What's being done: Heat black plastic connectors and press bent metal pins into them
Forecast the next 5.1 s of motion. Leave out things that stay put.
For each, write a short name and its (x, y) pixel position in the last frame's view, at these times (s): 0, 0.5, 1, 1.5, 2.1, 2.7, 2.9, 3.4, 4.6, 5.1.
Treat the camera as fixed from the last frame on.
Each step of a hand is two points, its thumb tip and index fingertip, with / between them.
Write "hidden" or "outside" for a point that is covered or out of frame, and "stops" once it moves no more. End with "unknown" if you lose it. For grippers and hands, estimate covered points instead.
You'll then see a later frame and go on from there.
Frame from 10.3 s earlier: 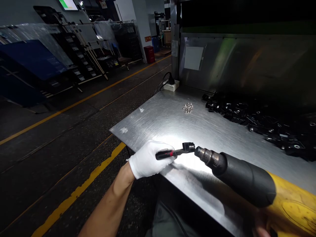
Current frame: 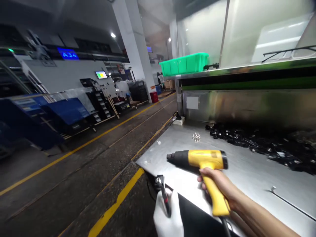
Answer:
yellow heat gun: (203, 161) (188, 151) (174, 142) stops
red and black pliers: (165, 199) (186, 207) (209, 215) (234, 224) (231, 231) (232, 230) (230, 229) (230, 228) hidden (236, 226)
black plastic connector: (159, 181) (183, 189) (210, 197) (239, 207) (236, 212) (237, 213) (236, 213) (235, 213) hidden (233, 209)
bent metal hex key: (291, 204) (291, 204) (280, 190) (279, 194) (257, 205) (257, 208) (257, 208) (255, 209) (248, 210) (247, 214)

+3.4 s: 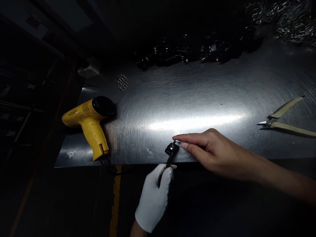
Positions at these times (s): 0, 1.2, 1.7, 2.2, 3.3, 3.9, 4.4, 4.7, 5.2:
red and black pliers: (167, 166) hidden (171, 162) (172, 162) (168, 163) (168, 162) (169, 162) stops
bent metal hex key: (180, 142) (175, 147) (175, 150) (175, 151) (178, 145) (178, 142) stops
right hand: (184, 147)/(170, 141) (180, 156)/(172, 140) (181, 159)/(173, 144) (179, 162)/(170, 146) (182, 153)/(170, 142) (182, 149)/(168, 145) (180, 148)/(169, 146) unknown

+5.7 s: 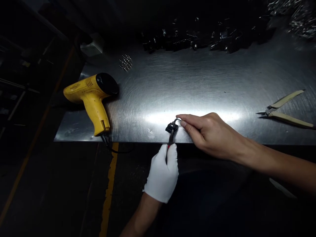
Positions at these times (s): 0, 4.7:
red and black pliers: (170, 142) (241, 82)
left hand: (174, 146)/(177, 157) (235, 93)/(223, 86)
right hand: (184, 126)/(176, 125) (198, 121)/(198, 113)

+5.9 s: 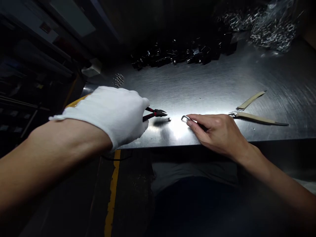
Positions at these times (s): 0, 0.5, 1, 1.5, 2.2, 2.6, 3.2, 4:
red and black pliers: (154, 113) (155, 119) (156, 118) (158, 117) (152, 126) (150, 155) (149, 148) (148, 148)
bent metal hex key: (192, 120) (189, 122) (188, 122) (187, 123) (180, 109) (193, 113) (193, 113) hidden
cream-handled pliers: (249, 111) (249, 111) (249, 111) (249, 111) (249, 111) (247, 115) (166, 133) (149, 132)
small metal insert: (169, 119) (169, 119) (169, 120) (168, 120) (165, 117) (153, 134) (151, 131) (154, 131)
left hand: (153, 114)/(134, 118) (164, 125)/(136, 131) unknown
right hand: (192, 123)/(186, 119) (192, 124)/(186, 118) (193, 125)/(185, 118) (193, 125)/(185, 117) (191, 112)/(183, 110) (243, 126)/(239, 98) (165, 137)/(172, 139) (145, 133)/(164, 142)

